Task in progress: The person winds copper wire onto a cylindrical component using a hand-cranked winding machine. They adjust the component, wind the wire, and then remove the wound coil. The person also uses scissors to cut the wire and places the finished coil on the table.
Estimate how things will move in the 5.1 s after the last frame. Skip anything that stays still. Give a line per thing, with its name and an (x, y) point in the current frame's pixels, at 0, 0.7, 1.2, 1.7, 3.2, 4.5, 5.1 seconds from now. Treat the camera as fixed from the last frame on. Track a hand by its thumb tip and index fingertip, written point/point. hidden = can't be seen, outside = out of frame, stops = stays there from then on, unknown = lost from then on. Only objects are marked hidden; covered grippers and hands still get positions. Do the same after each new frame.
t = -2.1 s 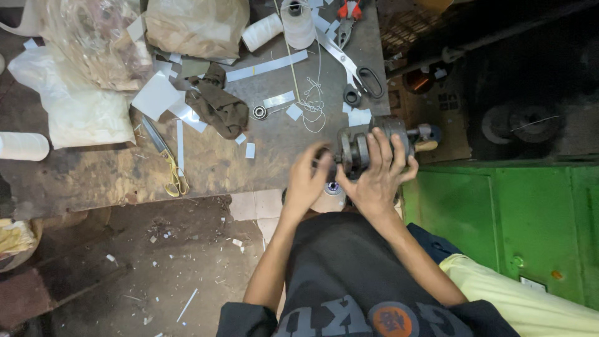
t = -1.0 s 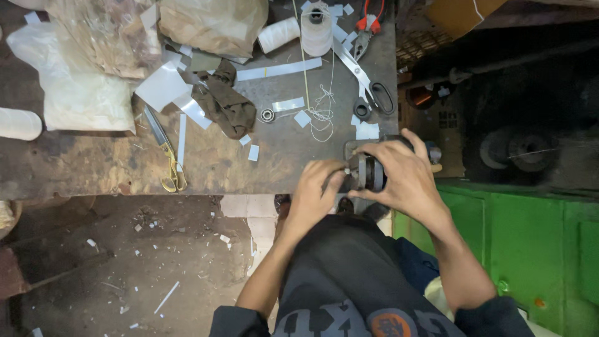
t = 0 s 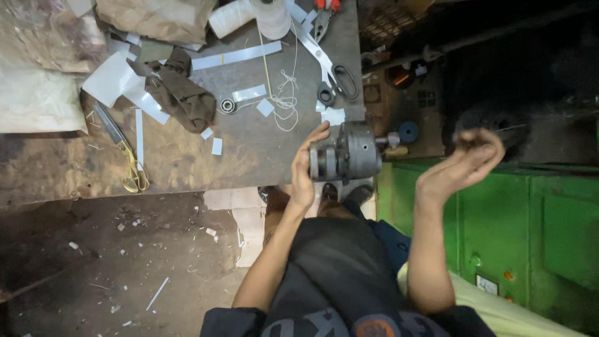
grey plate coil former: (323, 162) (325, 158) (323, 155) (329, 151) (320, 159) (325, 154) (320, 176)
metal crank handle: (394, 146) (395, 138) (394, 132) (403, 124) (391, 164) (397, 132) (374, 169)
left hand: (304, 148)/(327, 132) (307, 148)/(330, 129) (303, 149)/(324, 133) (310, 156)/(310, 135) (301, 148)/(301, 124) (306, 145)/(305, 118) outside
right hand: (477, 147)/(468, 130) (424, 105)/(405, 115) (421, 101)/(408, 121) (432, 99)/(418, 115) (439, 168)/(424, 193) (423, 114)/(408, 127) outside/(372, 289)

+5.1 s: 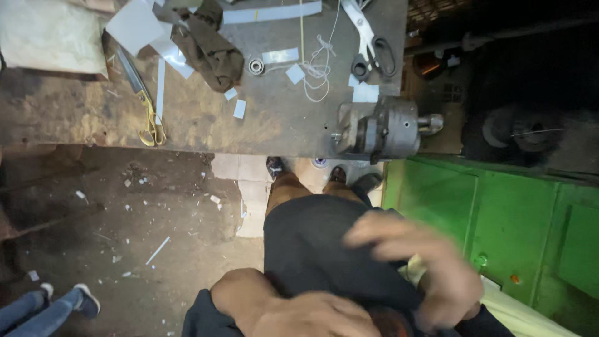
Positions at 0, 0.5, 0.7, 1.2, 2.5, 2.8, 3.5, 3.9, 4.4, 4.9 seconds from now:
grey plate coil former: (358, 132) (358, 132) (358, 132) (340, 127) (331, 131) (324, 116) (338, 126) (341, 129) (343, 131) (351, 127)
thin copper wire: hidden (324, 145) (338, 125) (327, 123) (318, 122) (316, 116) (312, 101) (307, 105) (338, 115) (347, 133)
left hand: outside/(366, 335) (242, 135)/(247, 129) (284, 130)/(266, 111) (323, 141)/(310, 115) (327, 119)/(332, 103) (325, 127)/(320, 100) (323, 125)/(315, 99) (322, 122)/(322, 113) (324, 117)/(325, 111) (342, 105)/(343, 100)
right hand: (435, 293)/(402, 244) (383, 152)/(384, 138) (379, 123)/(381, 114) (336, 122)/(335, 108) (331, 143)/(320, 126) (317, 143)/(299, 133) (318, 97)/(310, 87) (305, 100)/(305, 88) (350, 125)/(360, 108) (353, 173)/(360, 159)

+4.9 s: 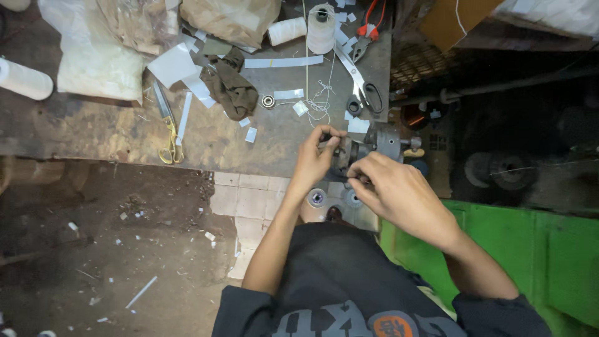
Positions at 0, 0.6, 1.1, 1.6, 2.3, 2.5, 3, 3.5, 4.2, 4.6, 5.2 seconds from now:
grey plate coil former: (346, 155) (337, 148) (339, 149) (342, 152) (344, 144) (353, 145) (353, 146) (359, 145) (351, 147) stops
metal crank handle: (415, 148) (415, 148) (415, 148) (415, 148) (415, 148) (420, 139) (421, 139) (421, 129) (434, 126) (413, 160) (425, 106)
thin copper wire: (344, 157) (326, 120) (347, 127) (331, 175) (336, 179) (345, 180) (343, 181) (348, 173) (347, 166) (349, 162) (347, 155)
left hand: (337, 138)/(337, 134) (328, 134)/(328, 131) (328, 135)/(328, 131) (326, 140)/(331, 135) (333, 194)/(341, 194) (339, 198)/(344, 197) (337, 202)/(342, 205) (336, 209)/(340, 214) stops
right hand: (353, 186)/(358, 175) (333, 109)/(339, 101) (366, 120)/(371, 113) (331, 215)/(337, 204) (404, 177)/(404, 165) (410, 152)/(408, 137) (414, 147)/(413, 144) (424, 126)/(422, 114) (465, 132)/(465, 118) (416, 192)/(415, 182) (449, 94)/(447, 86)

